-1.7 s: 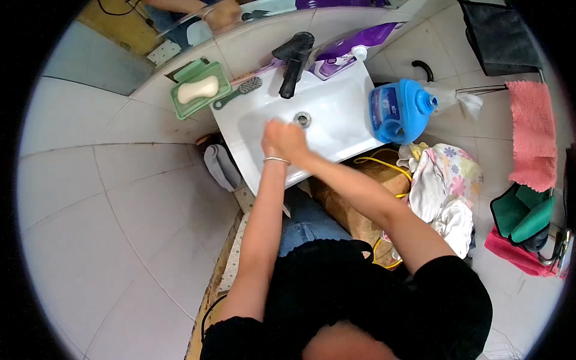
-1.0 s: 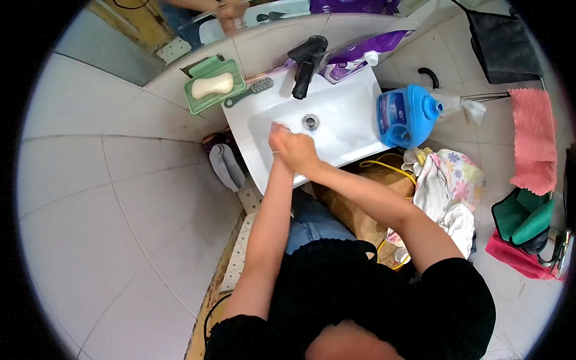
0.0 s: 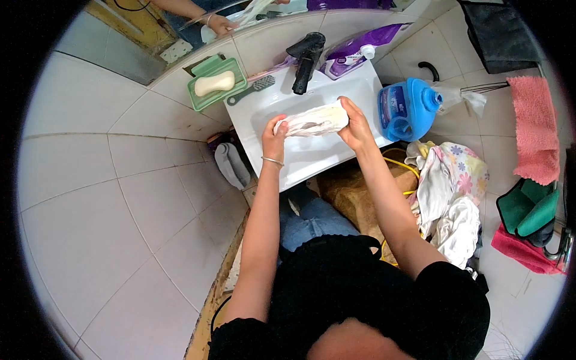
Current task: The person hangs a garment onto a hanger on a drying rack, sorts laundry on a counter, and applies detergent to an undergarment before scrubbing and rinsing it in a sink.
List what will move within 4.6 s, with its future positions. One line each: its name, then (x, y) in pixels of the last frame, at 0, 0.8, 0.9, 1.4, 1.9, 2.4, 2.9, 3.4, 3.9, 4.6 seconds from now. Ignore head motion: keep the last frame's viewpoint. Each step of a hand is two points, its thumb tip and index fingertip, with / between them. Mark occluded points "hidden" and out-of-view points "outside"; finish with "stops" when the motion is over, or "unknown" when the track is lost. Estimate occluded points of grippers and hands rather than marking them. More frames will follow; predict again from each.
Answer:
small white undergarment: (312, 121) (309, 126) (301, 126) (309, 141) (310, 146) (308, 147) (309, 137) (310, 127) (315, 127) (316, 119)
left hand: (285, 122)/(283, 116) (287, 106)/(295, 107) (280, 103)/(290, 106) (293, 121)/(303, 126) (295, 115)/(306, 122) (290, 117)/(303, 121) (287, 123)/(301, 122) (276, 106)/(283, 113) (296, 114)/(302, 116) (290, 113)/(301, 108)
right hand: (343, 100)/(337, 100) (315, 109)/(316, 120) (311, 110)/(312, 122) (297, 103)/(300, 115) (300, 101)/(303, 111) (292, 109)/(294, 114) (286, 116)/(291, 123) (330, 100)/(325, 115) (341, 110)/(334, 111) (331, 97)/(327, 98)

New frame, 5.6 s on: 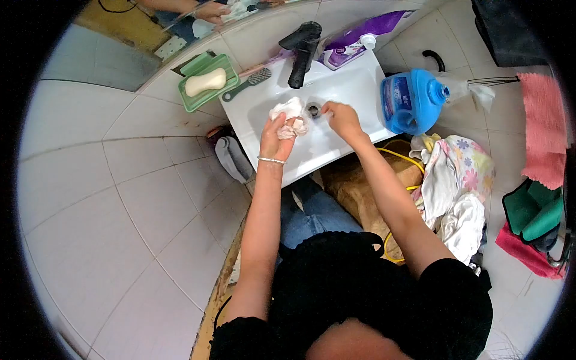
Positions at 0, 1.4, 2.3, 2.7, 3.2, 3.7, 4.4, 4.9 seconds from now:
small white undergarment: (289, 118) hidden (287, 123) (299, 137) (293, 131) (285, 125) (301, 135) (292, 128)
left hand: (284, 113)/(285, 104) (276, 104)/(293, 101) (282, 112)/(295, 111) (286, 110)/(297, 109) (287, 111)/(296, 111) (282, 123)/(291, 121) (289, 110)/(299, 111) (284, 114)/(294, 113)
right hand: (329, 113)/(327, 111) (286, 119)/(289, 116) (286, 123)/(287, 126) (292, 100)/(296, 109) (286, 114)/(290, 119) (277, 128)/(282, 132) (297, 99)/(298, 107) (284, 113)/(290, 117)

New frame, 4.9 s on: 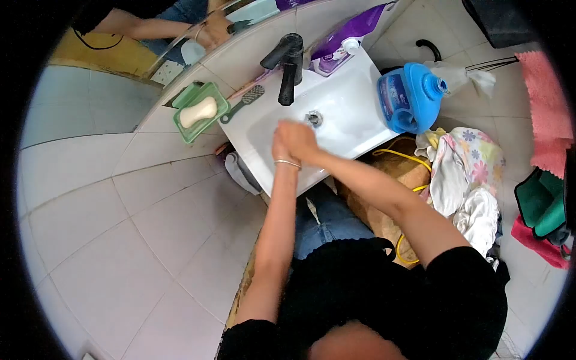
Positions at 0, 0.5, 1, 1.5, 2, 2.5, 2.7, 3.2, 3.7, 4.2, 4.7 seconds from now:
small white undergarment: (290, 144) (277, 139) (286, 152) (290, 145) (284, 141) (276, 137) (291, 147) (290, 146) (295, 145) (300, 144) (306, 143)
left hand: (281, 130)/(292, 127) (274, 131)/(284, 131) (268, 133)/(280, 131) (274, 127)/(286, 128) (275, 132)/(286, 132) (271, 129)/(284, 127) (275, 127)/(288, 124) (275, 129)/(287, 126) (281, 132)/(291, 134) (275, 128)/(284, 124) (273, 122)/(284, 120)
right hand: (281, 130)/(287, 133) (267, 153)/(272, 149) (281, 126)/(286, 130) (288, 115)/(292, 120) (274, 151)/(284, 150) (272, 157)/(276, 156) (284, 128)/(287, 128) (285, 122)/(290, 127) (281, 128)/(285, 131) (274, 145)/(275, 143) (309, 104)/(309, 112)

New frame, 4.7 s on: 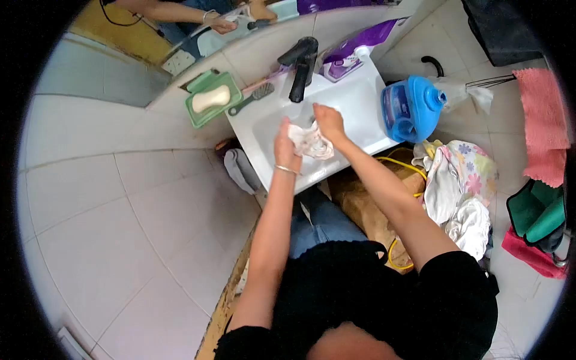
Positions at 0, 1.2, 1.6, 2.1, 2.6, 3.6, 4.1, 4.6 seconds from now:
small white undergarment: (310, 141) (320, 120) (323, 130) (296, 114) (297, 114) (283, 126) (323, 118) (286, 123)
left hand: (282, 117)/(291, 117) (277, 134)/(276, 121) (293, 125)/(320, 127) (267, 108)/(291, 97) (270, 103)/(289, 99) (250, 123)/(257, 116) (310, 108)/(316, 109) (293, 112)/(302, 109)
right hand: (317, 105)/(316, 113) (355, 97)/(355, 76) (334, 103)/(323, 87) (292, 71)/(288, 72) (303, 51)/(293, 52) (298, 98)/(296, 106) (340, 111)/(338, 112) (284, 130)/(286, 116)

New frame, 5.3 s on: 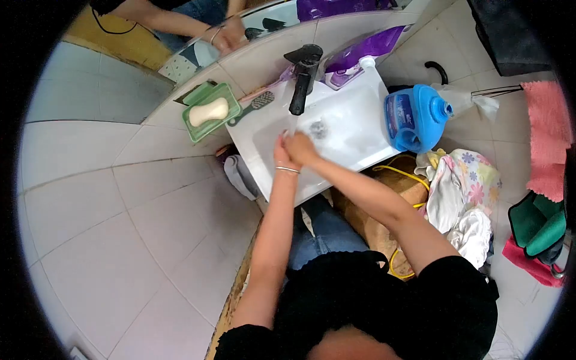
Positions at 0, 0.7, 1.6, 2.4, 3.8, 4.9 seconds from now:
left hand: (278, 134)/(289, 131) (283, 132)/(293, 128) (281, 130)/(286, 127) (245, 138)/(251, 135) (272, 120)/(281, 120) (285, 130)/(303, 121)
right hand: (288, 143)/(293, 138) (288, 135)/(290, 125) (303, 121)/(299, 121) (324, 114)/(313, 114) (301, 127)/(296, 126) (288, 133)/(297, 127)

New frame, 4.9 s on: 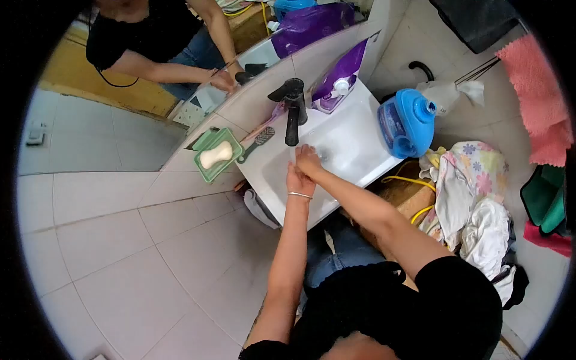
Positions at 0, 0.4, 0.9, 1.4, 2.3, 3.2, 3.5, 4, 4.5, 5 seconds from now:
small white undergarment: (287, 167) (284, 168) (290, 168) (295, 157) (301, 154) (305, 153) (313, 160) (291, 166) (297, 158) (293, 163)
left hand: (287, 160)/(302, 149) (279, 161)/(292, 157) (281, 156)/(294, 155) (298, 151)/(302, 150) (271, 151)/(280, 153) (279, 165)/(275, 156) (280, 156)/(283, 155) (286, 158)/(289, 150) (284, 169)/(277, 157) (266, 136)/(273, 111)
right hand: (292, 162)/(300, 155) (287, 175)/(292, 169) (289, 170)/(294, 164) (309, 145)/(302, 146) (321, 129)/(314, 129) (334, 130)/(332, 122) (337, 141)/(335, 137) (297, 161)/(295, 150) (307, 143)/(300, 136) (298, 149)/(290, 144)

